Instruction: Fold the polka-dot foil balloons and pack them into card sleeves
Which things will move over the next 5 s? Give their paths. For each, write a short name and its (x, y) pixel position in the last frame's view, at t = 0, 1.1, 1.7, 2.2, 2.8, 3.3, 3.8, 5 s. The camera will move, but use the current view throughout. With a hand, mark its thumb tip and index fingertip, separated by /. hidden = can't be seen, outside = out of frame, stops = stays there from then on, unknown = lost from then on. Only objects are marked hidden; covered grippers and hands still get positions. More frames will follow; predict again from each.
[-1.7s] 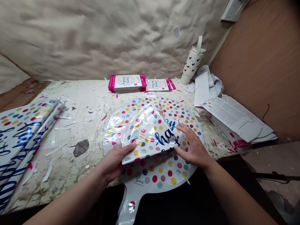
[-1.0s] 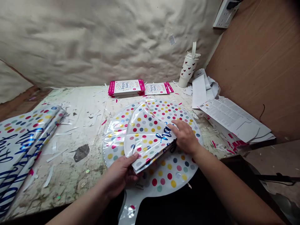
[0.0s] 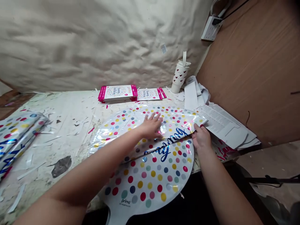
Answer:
polka-dot foil balloon: (162, 128) (138, 135) (132, 151) (135, 160) (134, 151) (133, 150) (153, 165) (148, 144)
left hand: (163, 139)/(164, 121) (119, 187)/(127, 171) (139, 172)/(142, 175) (161, 154)/(165, 140) (134, 170)/(135, 149) (142, 178)/(141, 154) (141, 170)/(156, 159) (141, 144)/(134, 151)
right hand: (194, 123)/(196, 123) (129, 162)/(125, 153) (149, 167)/(143, 169) (167, 170)/(159, 170) (161, 140)/(163, 144) (160, 150)/(153, 145) (167, 162)/(176, 138) (141, 160)/(138, 146)

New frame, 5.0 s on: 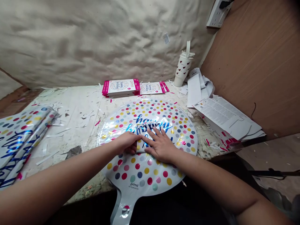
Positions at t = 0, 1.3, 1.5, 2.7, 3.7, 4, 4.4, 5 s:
polka-dot foil balloon: (152, 134) (164, 168) (160, 158) (183, 141) (180, 146) hidden hidden hidden
pink and white card sleeve: (225, 117) (139, 171) (136, 172) (151, 166) (153, 163) (158, 149) (163, 122) (157, 125)
left hand: (145, 134)/(139, 141) (152, 158)/(158, 156) (151, 144)/(152, 146) (170, 146)/(168, 145) (170, 145)/(170, 143) (166, 136)/(166, 136) (148, 131)/(149, 109) (150, 134)/(139, 110)
right hand: (145, 149)/(142, 136) (164, 152)/(162, 153) (166, 144)/(163, 144) (188, 142)/(186, 139) (171, 138)/(174, 136) (175, 129)/(176, 124) (175, 128)/(175, 117) (168, 132)/(169, 115)

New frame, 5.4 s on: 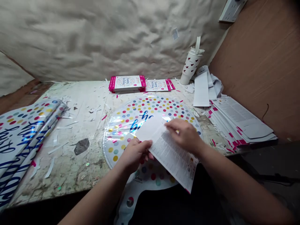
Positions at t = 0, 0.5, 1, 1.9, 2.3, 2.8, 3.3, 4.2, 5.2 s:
pink and white card sleeve: (168, 150) (166, 154) (158, 141) (145, 134) (145, 132) (139, 133) (140, 133) (163, 76) (159, 82)
left hand: (154, 141)/(153, 151) (157, 145)/(155, 157) (139, 138)/(142, 145) (144, 166)/(152, 158) (142, 153)/(149, 151) (141, 149)/(146, 152) (138, 144)/(139, 149) (152, 169)/(158, 155) (152, 163)/(157, 154)
right hand: (169, 127)/(164, 125) (161, 137)/(157, 138) (199, 144)/(199, 148) (164, 159)/(156, 155) (158, 148)/(155, 144) (157, 152)/(150, 147) (147, 156)/(147, 148) (170, 83)/(167, 86) (156, 89)/(156, 86)

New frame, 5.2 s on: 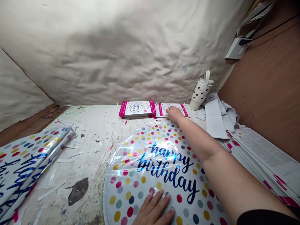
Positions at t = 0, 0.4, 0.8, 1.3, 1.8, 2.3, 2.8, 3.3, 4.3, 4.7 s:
left hand: outside/(173, 211) outside/(174, 210) outside outside outside outside outside outside (120, 207)/(129, 186) (115, 200)/(129, 182)
right hand: (167, 115)/(167, 112) (163, 115)/(169, 110) (166, 117)/(168, 108) outside outside outside outside/(203, 221) (194, 222)/(195, 220) outside/(196, 211) (233, 209)/(216, 186)

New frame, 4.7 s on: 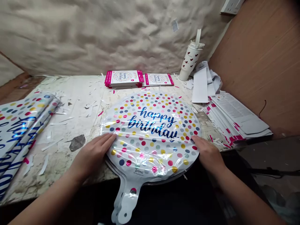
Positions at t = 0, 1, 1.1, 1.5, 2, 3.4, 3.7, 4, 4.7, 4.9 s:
polka-dot foil balloon: (151, 131) (151, 126) (152, 131) (153, 114) (148, 114) (136, 113) (136, 113) (135, 111) (142, 130) (141, 137)
left hand: (107, 146)/(118, 136) (125, 156)/(133, 150) (119, 157)/(131, 144) (111, 116)/(111, 125) (137, 136)/(137, 123) unknown
right hand: (198, 146)/(189, 135) (194, 147)/(185, 132) (194, 143)/(186, 131) (191, 115)/(192, 121) (186, 108)/(190, 112) (110, 134)/(116, 121) (114, 139)/(114, 125) (122, 125)/(122, 122) (145, 146)/(137, 143) (157, 154)/(151, 138)

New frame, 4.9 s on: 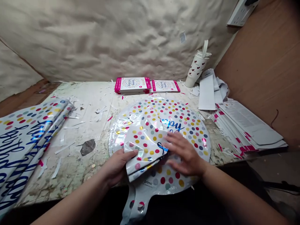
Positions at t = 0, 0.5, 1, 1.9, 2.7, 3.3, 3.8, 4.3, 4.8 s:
left hand: (141, 153)/(142, 148) (140, 152)/(140, 146) (142, 154)/(142, 149) (125, 116)/(123, 115) (132, 108)/(130, 100) (143, 119)/(138, 109) (163, 138)/(167, 127) (168, 142)/(174, 134) (157, 141)/(158, 128)
right hand: (167, 162)/(161, 145) (177, 124)/(171, 122) (171, 142)/(166, 141) (163, 154)/(156, 151) (163, 153)/(157, 150) (164, 155)/(156, 150) (170, 153)/(166, 153) (172, 164)/(166, 165) (170, 155)/(167, 156)

